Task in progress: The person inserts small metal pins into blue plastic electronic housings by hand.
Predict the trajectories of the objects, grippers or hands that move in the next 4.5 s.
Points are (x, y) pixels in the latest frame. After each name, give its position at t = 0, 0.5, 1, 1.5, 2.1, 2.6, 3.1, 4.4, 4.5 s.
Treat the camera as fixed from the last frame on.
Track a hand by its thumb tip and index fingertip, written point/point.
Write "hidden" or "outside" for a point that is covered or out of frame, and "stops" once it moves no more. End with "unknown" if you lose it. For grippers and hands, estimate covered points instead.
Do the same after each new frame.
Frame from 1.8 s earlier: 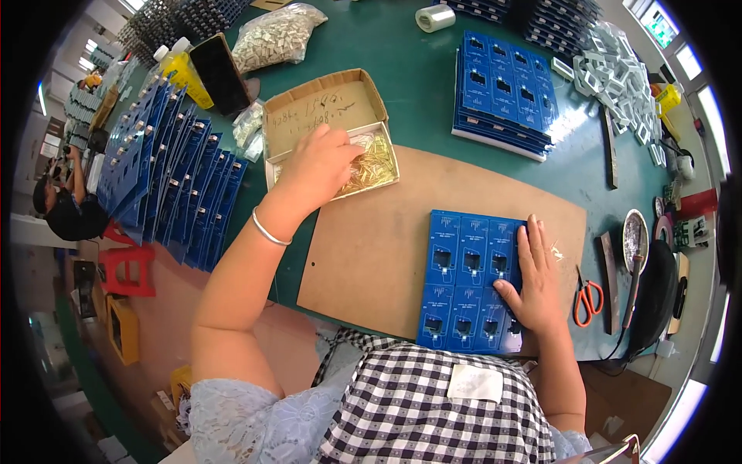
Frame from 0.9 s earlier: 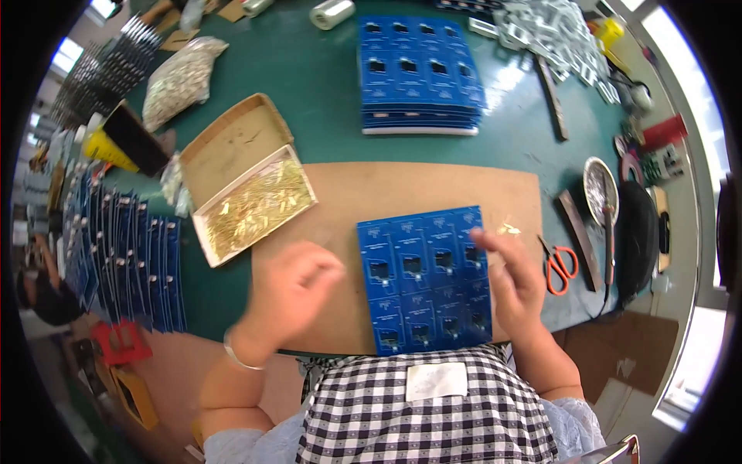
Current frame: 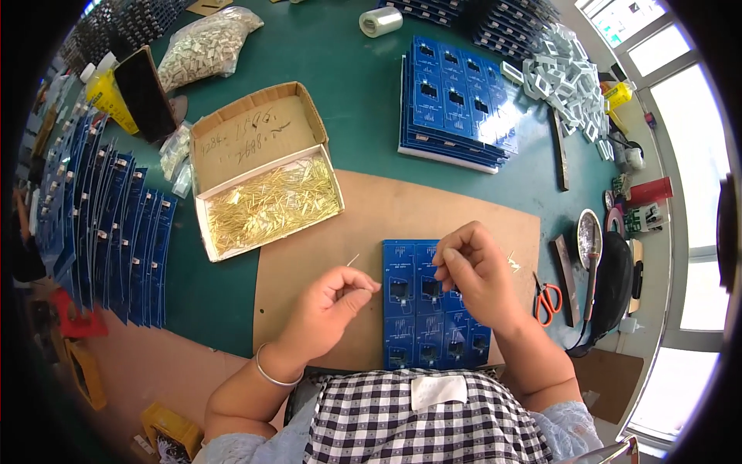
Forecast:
bunch of thin brass pins: (351, 266) (349, 261) (354, 265) (362, 262) (367, 267) (376, 278) (364, 268) (413, 307) (417, 313)
left hand: (371, 294)/(373, 288) (361, 291)/(363, 276) (368, 291)/(372, 279) (378, 297)/(379, 273) (386, 304)/(381, 296) (390, 314)/(384, 297) (377, 298)/(380, 293) (419, 339)/(406, 328) (421, 343)/(407, 329)
right hand: (447, 249)/(445, 248) (415, 276)/(404, 258) (404, 280)/(390, 262) (416, 287)/(407, 274) (396, 304)/(394, 297) (419, 286)/(422, 281) (412, 276)/(413, 271) (430, 340)/(429, 333) (432, 342)/(431, 334)

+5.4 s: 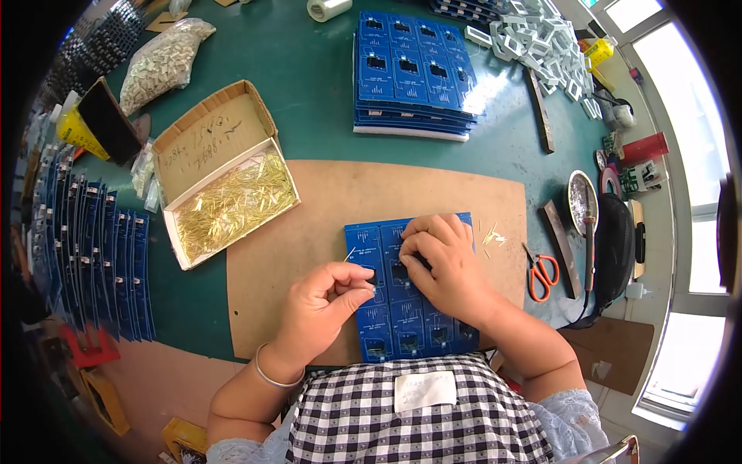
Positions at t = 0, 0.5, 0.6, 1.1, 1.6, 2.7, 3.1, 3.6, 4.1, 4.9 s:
bunch of thin brass pins: (349, 258) (348, 257) (352, 255) (365, 257) (373, 263) (368, 263) (371, 263) (364, 268) (406, 235) (409, 217)
left hand: (370, 292)/(367, 279) (367, 291)/(367, 280) (370, 290)/(370, 279) (379, 296)/(375, 270) (386, 299)/(381, 275) (379, 294)/(379, 276) (383, 297)/(379, 270) (382, 298)/(384, 291) (411, 262)/(412, 256) (416, 252)/(417, 249)
right hand: (409, 260)/(409, 255) (405, 270)/(399, 258) (409, 272)/(402, 257) (402, 288)/(398, 276) (404, 287)/(402, 279) (409, 261)/(410, 257) (409, 280)/(408, 272) (441, 259)/(440, 257) (439, 263)/(431, 255) (440, 261)/(440, 254)

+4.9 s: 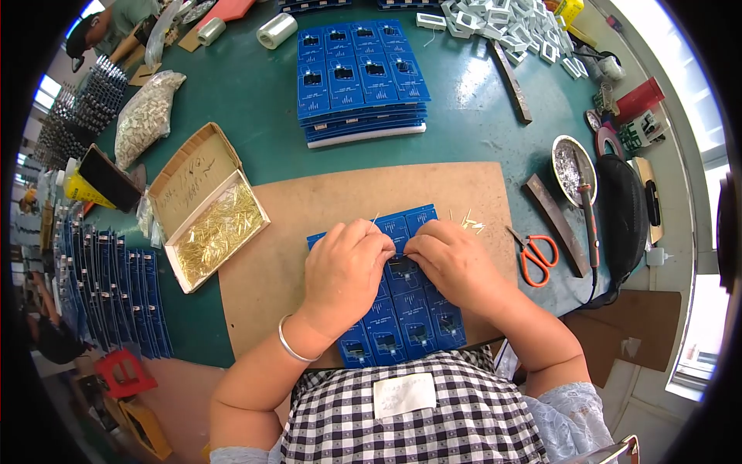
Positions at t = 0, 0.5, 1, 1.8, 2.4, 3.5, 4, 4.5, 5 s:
bunch of thin brass pins: (373, 219) (374, 217) (378, 220) (380, 242) (355, 244) hidden hidden hidden hidden
left hand: (386, 253)/(385, 249) (383, 251)/(382, 249) (381, 254)/(384, 248) (374, 273)/(388, 261) (359, 271)/(365, 257) (232, 234)/(228, 230) (211, 229)/(210, 213) (197, 224)/(199, 215) (310, 283)/(312, 264)
right hand: (413, 258)/(411, 251) (413, 260)/(409, 251) (412, 260)/(410, 252) (414, 265)/(413, 259) (414, 268)/(416, 266) (405, 257)/(413, 254) (406, 261)/(409, 258) (411, 273)/(410, 262) (412, 272)/(404, 257)

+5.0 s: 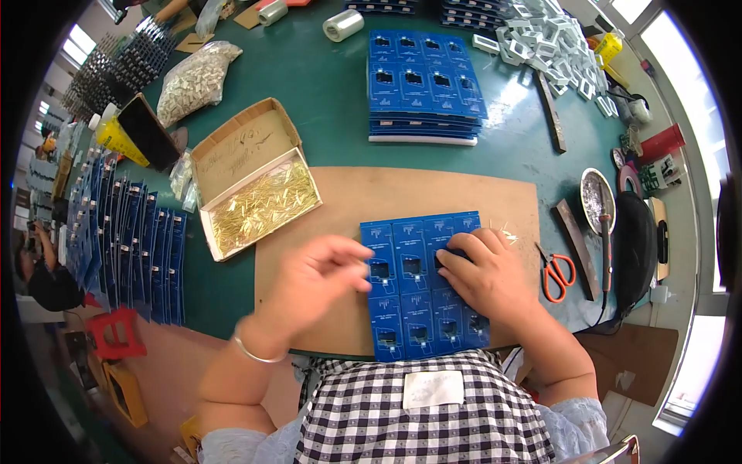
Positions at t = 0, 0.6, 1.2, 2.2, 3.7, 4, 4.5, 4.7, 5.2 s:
bunch of thin brass pins: hidden (426, 279) (411, 256) (437, 280) (420, 275) (422, 254) (420, 252) (413, 256) (423, 259)
left hand: (354, 268)/(358, 249) (428, 296)/(435, 270) (416, 285)/(421, 277) (436, 292)/(444, 261) (428, 288)/(430, 254) (425, 287)/(433, 265) (430, 289)/(432, 279) (423, 289)/(424, 281) (430, 290)/(427, 281)
right hand: (447, 271)/(442, 256) (439, 292)/(442, 289) (465, 250)/(467, 246) (447, 282)/(448, 279) (471, 263)/(467, 248) (485, 268)/(468, 243) (484, 272)/(465, 247) (480, 269)/(465, 241) (469, 277)/(463, 264)

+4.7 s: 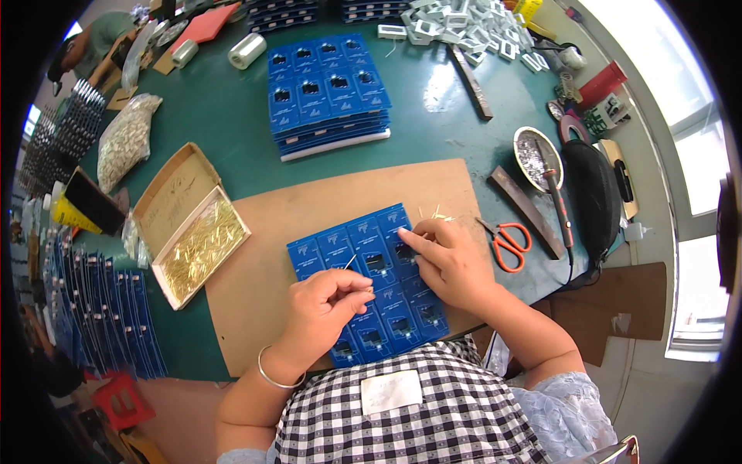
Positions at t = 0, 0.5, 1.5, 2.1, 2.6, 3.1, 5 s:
left hand: (367, 293)/(365, 286) (374, 294)/(368, 285) (353, 284)/(357, 284) (358, 289)/(356, 280) stops
right hand: (427, 259)/(403, 235) (411, 271)/(401, 261) (426, 259)/(425, 256) (421, 259)/(424, 254) (422, 258)/(425, 256) (422, 256)/(423, 250) (418, 265)/(416, 258)

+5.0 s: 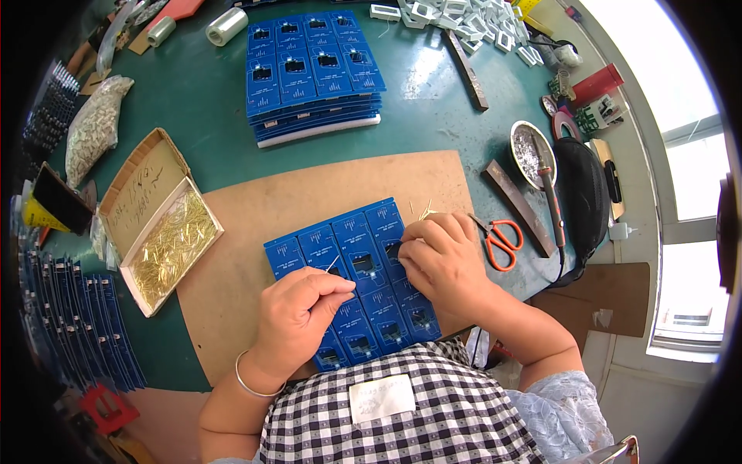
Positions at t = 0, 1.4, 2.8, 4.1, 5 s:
bunch of thin brass pins: (333, 264) (340, 271) (341, 303) (290, 267) (287, 266)
left hand: (347, 294)/(347, 285) (351, 298)/(347, 287) (358, 314)/(345, 298) (304, 297)/(300, 287) (312, 302)/(302, 296)
right hand: (407, 264)/(406, 257) (403, 297)/(402, 256) (360, 320)/(359, 314) (385, 271)/(364, 253) (382, 268)/(353, 240)

